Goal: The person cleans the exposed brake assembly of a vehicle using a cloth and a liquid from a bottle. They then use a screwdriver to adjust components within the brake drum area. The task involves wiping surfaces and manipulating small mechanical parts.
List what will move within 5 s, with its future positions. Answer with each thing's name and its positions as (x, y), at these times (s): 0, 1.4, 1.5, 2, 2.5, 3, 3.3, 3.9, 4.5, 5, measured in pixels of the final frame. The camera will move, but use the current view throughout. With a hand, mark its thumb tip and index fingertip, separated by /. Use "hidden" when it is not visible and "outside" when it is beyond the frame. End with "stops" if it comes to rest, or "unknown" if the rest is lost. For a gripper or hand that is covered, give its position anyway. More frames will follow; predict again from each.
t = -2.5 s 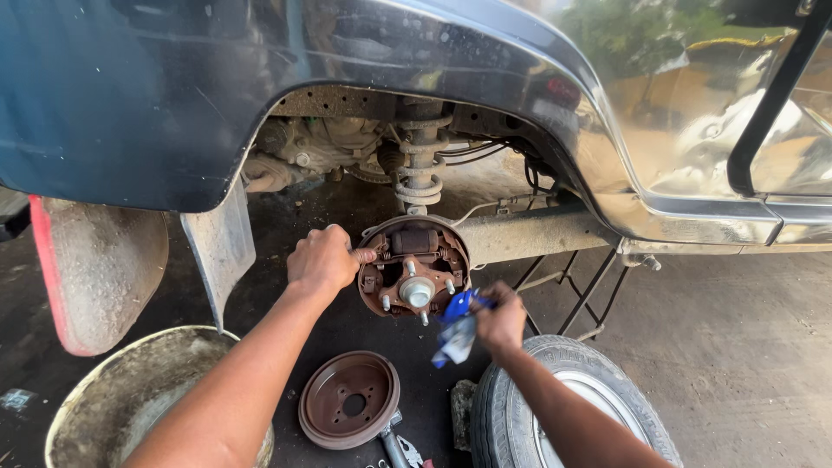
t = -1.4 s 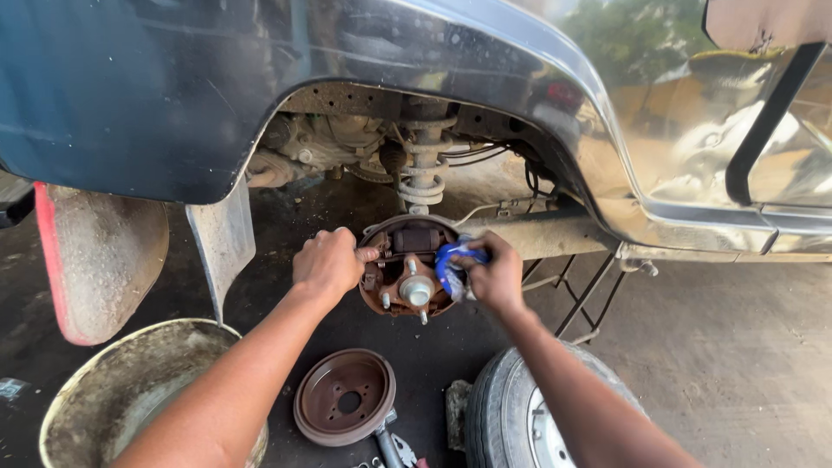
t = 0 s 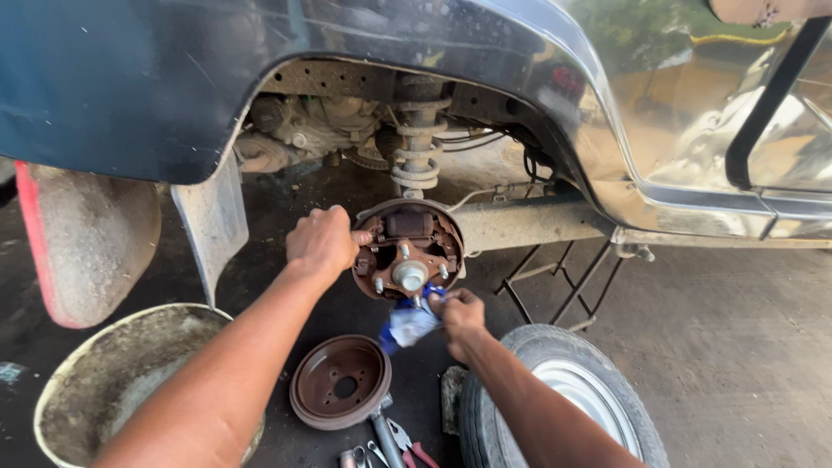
blue and white cloth: (411, 322) (433, 347) (452, 337) (464, 252) (460, 295) (434, 231) (450, 296) (448, 285) (450, 281) (422, 411)
right hand: (431, 298)/(439, 302) (463, 309)/(469, 296) (467, 300)/(471, 292) (474, 274)/(481, 257) (483, 292)/(479, 276) (466, 247)/(465, 227) (474, 279)/(464, 262) (474, 276)/(472, 266) (475, 280)/(471, 264) (425, 386)/(431, 362)

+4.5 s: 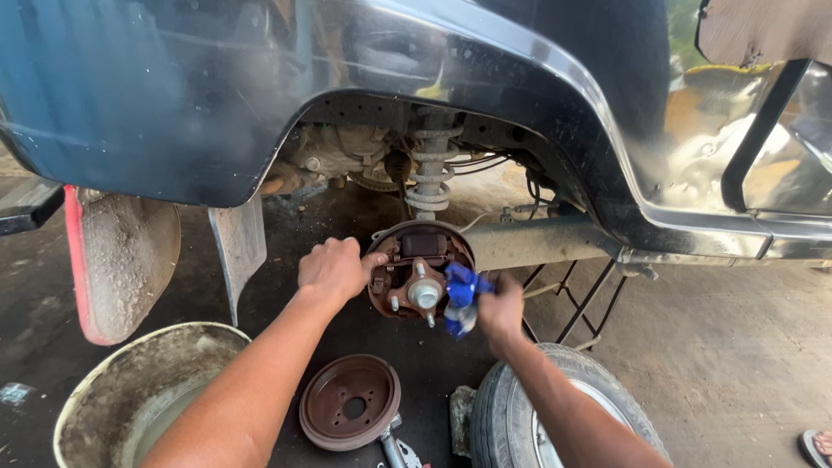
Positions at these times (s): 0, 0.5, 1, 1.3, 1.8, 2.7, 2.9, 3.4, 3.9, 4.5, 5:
blue and white cloth: (462, 298) (436, 425) (353, 376) (336, 294) (378, 274) (384, 296) (362, 371) (395, 279) (379, 247) (345, 332) (413, 235)
left hand: (386, 258)/(352, 264) (385, 261)/(356, 265) (370, 363)/(368, 345) (341, 282)/(332, 250) (367, 284)/(372, 263) (372, 285)/(369, 266) (350, 332)/(350, 310) (380, 272)/(388, 244) (375, 236)/(369, 226) (354, 304)/(342, 287) (444, 264)/(463, 251)
right hand: (486, 297)/(481, 281) (439, 401)/(444, 377) (368, 347)/(358, 346) (390, 413)/(405, 393) (425, 455)/(424, 431) (433, 444)/(432, 423) (443, 406)/(443, 388) (437, 312)/(455, 294) (413, 283)/(457, 291) (417, 287)/(458, 294) (437, 295)/(458, 290)

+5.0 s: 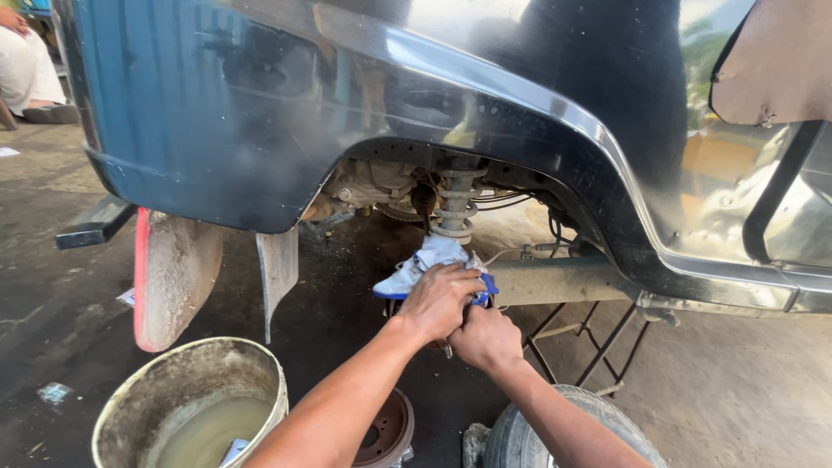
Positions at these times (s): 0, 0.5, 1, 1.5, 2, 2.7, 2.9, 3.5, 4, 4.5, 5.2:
blue and white cloth: (432, 266) (406, 290) (452, 277) (395, 300) (443, 267) (417, 285) (436, 249) (455, 255) (441, 289) (436, 276) (453, 250)
left hand: (459, 296)/(479, 285) (398, 286)/(401, 277) (437, 297)/(466, 279) (385, 287)/(388, 281) (451, 284)/(451, 250) (426, 263)/(423, 274) (418, 225)/(412, 236) (453, 263)/(443, 267) (400, 255)/(391, 256) (383, 286)/(374, 284) (402, 287)/(393, 285)
right hand: (451, 326)/(472, 323) (445, 352)/(479, 364) (455, 374)/(471, 366) (493, 370)/(511, 355) (458, 330)/(471, 318) (490, 318)/(501, 320) (450, 311)/(460, 323) (488, 277)/(474, 253) (474, 298)/(473, 299) (470, 290)/(442, 268) (491, 268)/(459, 255)

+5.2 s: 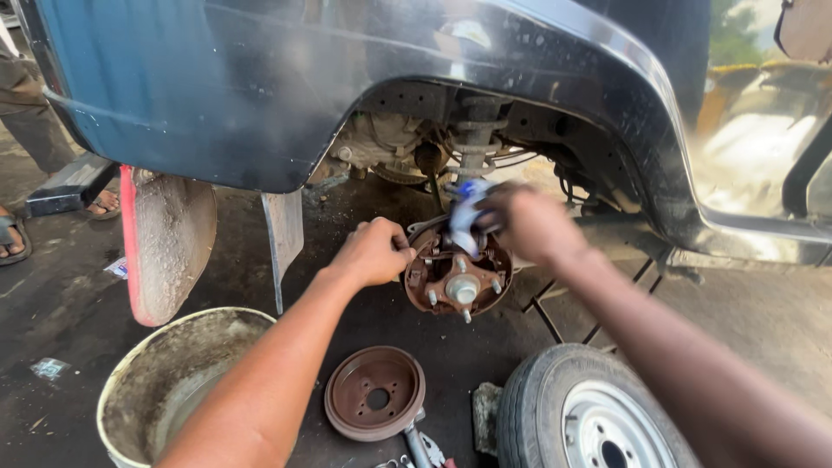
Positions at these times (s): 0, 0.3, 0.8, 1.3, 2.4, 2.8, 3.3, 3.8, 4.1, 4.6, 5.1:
blue and white cloth: (468, 214) (472, 243) (477, 248) (480, 252) (438, 230) (437, 228) (455, 232) (461, 246) (446, 224) (492, 233) (492, 274)
left hand: (412, 256)/(402, 254) (430, 256)/(410, 245) (429, 252)/(397, 247) stops
right hand: (511, 232)/(473, 220) (514, 248)/(488, 240) (530, 243)/(506, 239) (505, 263)/(502, 274) (454, 233)/(463, 233) (456, 223)/(458, 217) (461, 223)/(470, 217) (474, 248)/(481, 244) (462, 237)/(463, 228) (511, 216)/(503, 192) (523, 260)/(498, 241)

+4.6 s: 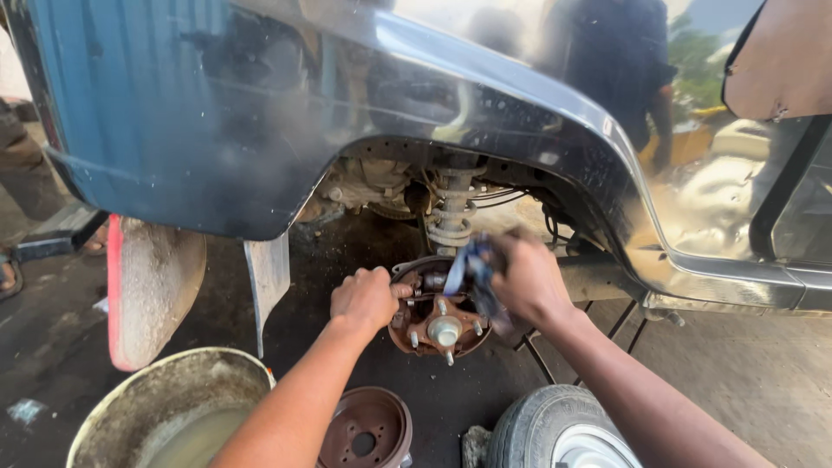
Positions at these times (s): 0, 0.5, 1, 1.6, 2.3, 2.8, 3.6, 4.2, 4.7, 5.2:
blue and white cloth: (476, 277) (478, 317) (423, 291) (480, 215) (467, 208) (470, 271) (425, 271) (482, 297) (461, 297) (467, 304)
right hand: (494, 261)/(487, 237) (507, 303)/(483, 284) (417, 329)/(418, 312) (487, 268)/(465, 252) (485, 239)/(472, 221) (498, 275)/(477, 237) (478, 283)/(445, 252) (504, 313)/(484, 297) (494, 318)/(481, 310) (498, 320)/(481, 295)

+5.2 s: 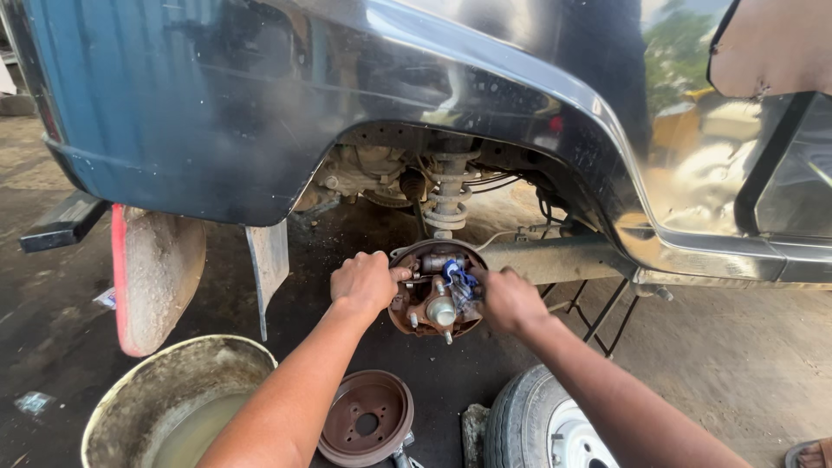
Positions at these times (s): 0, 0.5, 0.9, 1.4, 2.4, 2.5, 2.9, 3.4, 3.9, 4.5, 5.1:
blue and white cloth: (459, 283) (491, 351) (446, 360) (445, 337) (385, 409) (382, 418) (377, 426) (368, 435) (370, 437) (359, 400) (370, 339)
small green screwdriver: hidden hidden hidden outside outside outside outside (407, 464) (408, 451) (485, 342) (494, 315)
left hand: (407, 273)/(378, 275) (407, 271)/(378, 269) (399, 299)/(365, 306) (374, 365)/(360, 347) (401, 398)/(382, 384) (394, 406)/(379, 393) (381, 408)/(390, 389) (371, 417)/(380, 399) (376, 419)/(386, 404) (380, 383)/(383, 375) (409, 309)/(389, 287)
right hand: (490, 298)/(473, 275) (513, 348)/(513, 324) (449, 368)/(450, 359) (465, 338)/(459, 324) (433, 435)/(435, 421) (428, 442)/(428, 429) (425, 467)/(417, 458) outside (422, 452)/(420, 438) (499, 349)/(490, 344) (494, 320)/(493, 311)

